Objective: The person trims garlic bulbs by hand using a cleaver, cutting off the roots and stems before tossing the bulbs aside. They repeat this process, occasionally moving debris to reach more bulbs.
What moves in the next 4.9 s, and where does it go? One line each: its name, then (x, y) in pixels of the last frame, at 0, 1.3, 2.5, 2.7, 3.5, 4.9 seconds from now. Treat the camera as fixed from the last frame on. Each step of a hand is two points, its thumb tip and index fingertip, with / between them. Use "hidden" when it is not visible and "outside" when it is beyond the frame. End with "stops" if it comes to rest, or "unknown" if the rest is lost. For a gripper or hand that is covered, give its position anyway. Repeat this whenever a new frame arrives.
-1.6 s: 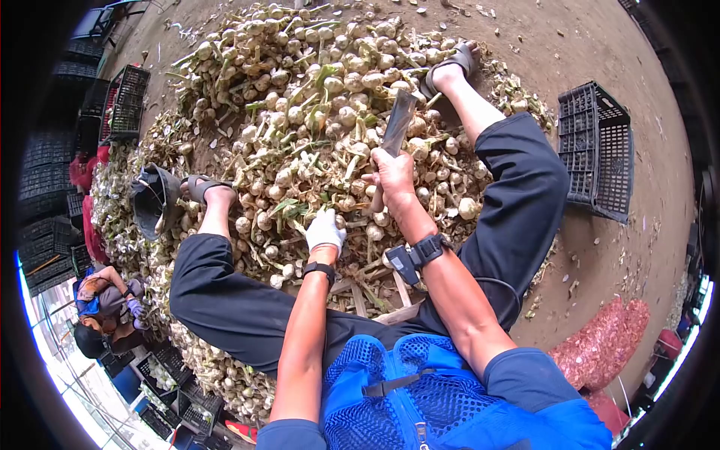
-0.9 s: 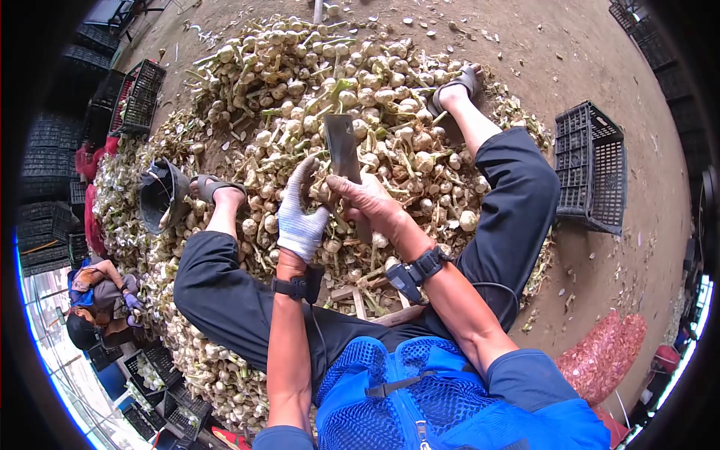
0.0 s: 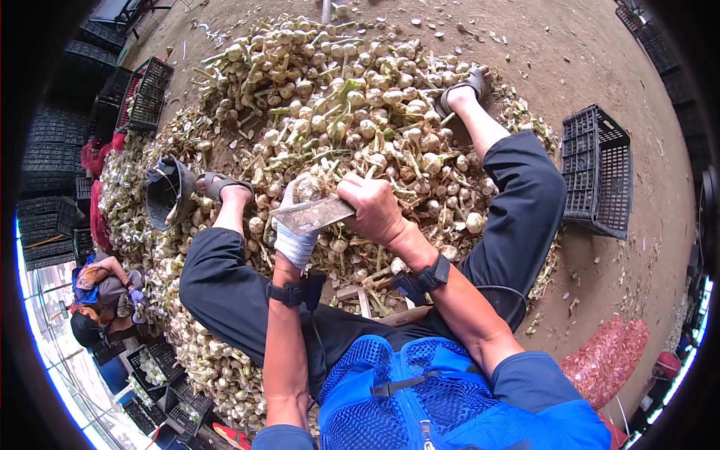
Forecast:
steel cleaver: (317, 214) (354, 168) (348, 190) (398, 149) (448, 127) (375, 141)
garlic bulb with stem: (308, 191) (325, 199) (292, 202) (169, 243) hidden hidden
left hand: (326, 209)/(306, 180) (348, 206)/(323, 178) (303, 193)/(300, 186) (160, 257)/(163, 226) (399, 228)/(402, 216) (355, 207)/(322, 165)
right hand: (335, 207)/(347, 199) (343, 196)/(341, 200) (361, 208)/(363, 206) (390, 177)/(391, 181) (421, 142)/(422, 149) (353, 170)/(357, 180)

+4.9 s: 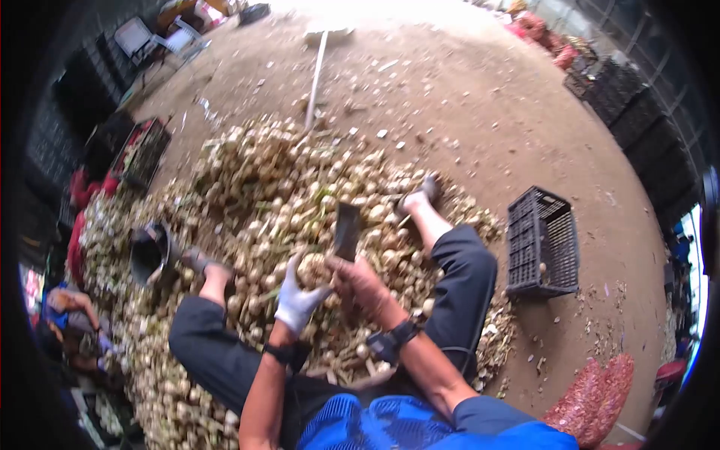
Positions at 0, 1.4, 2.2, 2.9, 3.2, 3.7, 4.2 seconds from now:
steel cleaver: (347, 236) (359, 263) (343, 248) (346, 262) (341, 264) (336, 266) (347, 250)
garlic bulb with stem: (314, 271) (306, 296) (257, 273) (126, 313) hidden hidden hidden
left hand: (330, 285)/(305, 253) (321, 301)/(310, 277) (273, 287)/(266, 263) (125, 330)/(132, 295) (208, 295)/(199, 290) (260, 317)/(252, 293) (258, 326)/(250, 312)
right hand: (331, 256)/(333, 264) (350, 267)/(355, 272) (320, 272)/(321, 277) (337, 283)/(338, 287) (332, 282)/(333, 286) (328, 285)/(330, 291) (334, 267)/(335, 272)

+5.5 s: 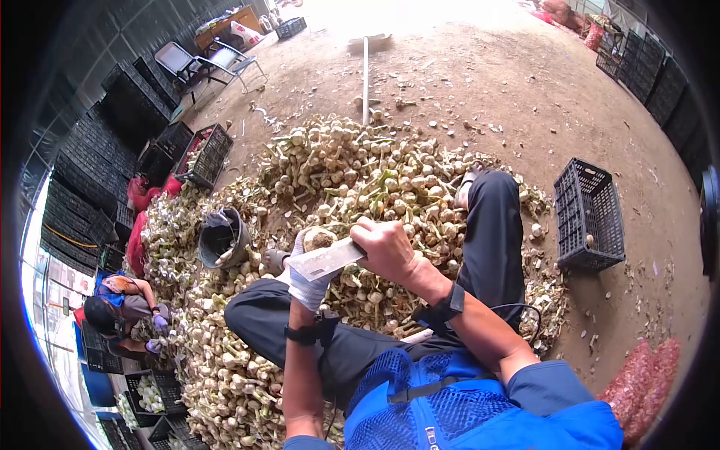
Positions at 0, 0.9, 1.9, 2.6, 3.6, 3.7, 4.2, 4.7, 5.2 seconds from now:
steel cleaver: (330, 259) (345, 265) (387, 234) (404, 198) (378, 249) (379, 242) (382, 242) (378, 248) (381, 238)
garlic bulb with stem: (318, 241) (336, 250) (356, 247) (346, 243) (250, 245) (178, 274) hidden hidden hidden
left hand: (341, 260)/(317, 230) (352, 257)/(339, 244) (378, 251)/(352, 234) (368, 249)/(356, 234) (254, 246)/(247, 240) (190, 269)/(179, 268) (243, 318)/(235, 316) (260, 315)/(253, 314) (246, 282)/(238, 280)
right hand: (356, 252)/(360, 239) (359, 255)/(367, 248) (379, 254)/(381, 259) (387, 225)/(394, 226) (385, 265)/(389, 269) (385, 260)/(390, 265) (382, 260)/(388, 266) (378, 263)/(384, 269) (381, 256)/(388, 263)

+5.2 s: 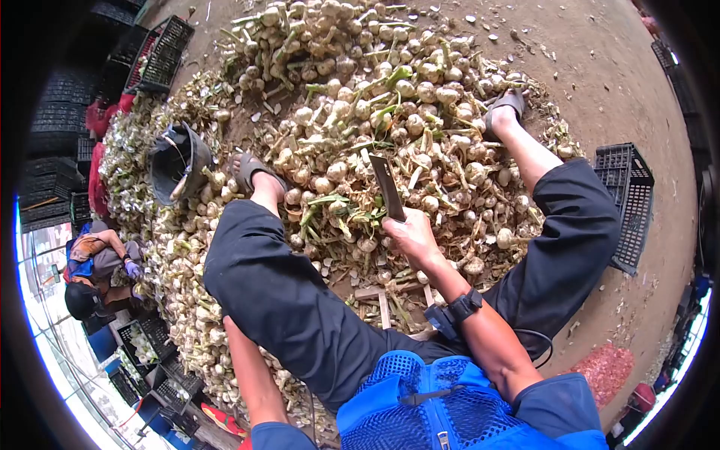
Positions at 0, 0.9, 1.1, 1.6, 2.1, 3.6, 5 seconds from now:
steel cleaver: (388, 190) (357, 250) (353, 253) (428, 188) (403, 193) (408, 186) (393, 183)
garlic bulb with stem: hidden (344, 222) (348, 220) (379, 256) (346, 237) hidden hidden
left hand: (200, 241)/(192, 236) (367, 247)/(358, 209) (367, 249)/(351, 206) (399, 257)/(376, 217) (370, 253)/(339, 196) (184, 293)/(189, 282) (156, 228)/(151, 202)
right hand: (387, 223)/(394, 230) (378, 247)/(394, 235) (378, 244)/(392, 235) (422, 196)/(424, 204) (379, 225)/(376, 234) (395, 215)/(397, 222) (382, 214)/(387, 225)

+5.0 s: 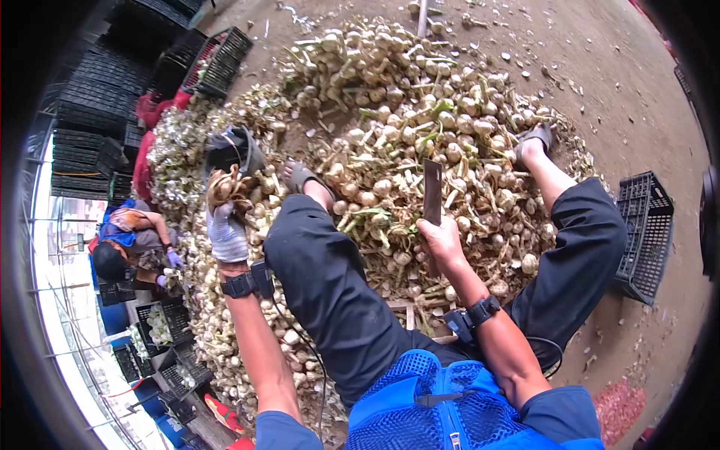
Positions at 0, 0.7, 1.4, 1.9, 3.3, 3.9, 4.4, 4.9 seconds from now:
steel cleaver: (432, 196) (385, 249) (449, 186) (464, 185) (430, 211) (421, 210) (428, 203) (431, 199)
garlic bulb with stem: (228, 189) (382, 220) (398, 223) (384, 207) hidden hidden hidden hidden
garlic bulb with stem: hidden hidden hidden hidden hidden (343, 210) (317, 211) (233, 217)
left hand: (224, 200)/(221, 179) (396, 243)/(385, 212) (427, 240)/(399, 200) (408, 236)/(402, 204) (270, 248)/(263, 245) (302, 190)/(295, 189) (307, 240)/(304, 237) (257, 232)/(243, 200)
right hand: (420, 221)/(423, 231) (408, 250)/(425, 242) (442, 208)/(442, 220) (433, 211)/(437, 211) (422, 234)/(425, 240) (411, 232)/(415, 238) (420, 227)/(422, 234) (419, 217)/(424, 220)

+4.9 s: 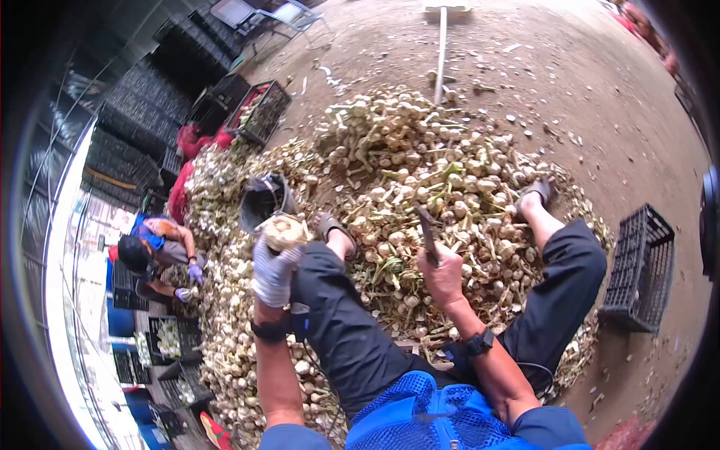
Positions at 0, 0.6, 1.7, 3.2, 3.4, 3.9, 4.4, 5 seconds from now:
steel cleaver: (429, 238) (400, 276) (446, 266) (420, 259) (438, 247) (434, 255) (429, 251) (417, 236)
garlic bulb with stem: (282, 233) (396, 255) (403, 267) (249, 249) (226, 293) hidden hidden hidden
garlic bulb with stem: hidden hidden hidden hidden hidden (370, 253) (355, 244) (314, 218)
left hand: (299, 245)/(291, 224) (408, 274)/(404, 260) (422, 275)/(407, 247) (245, 237)/(243, 229) (236, 299)/(224, 295) (374, 264)/(360, 256) (368, 250)/(362, 244) (328, 234)/(324, 213)
right hand: (419, 252)/(423, 255) (412, 272)/(423, 267) (439, 264)/(443, 270) (419, 282)/(420, 288) (428, 269)/(430, 276) (425, 273)/(426, 278) (420, 270)/(423, 276) (412, 253)/(418, 257)

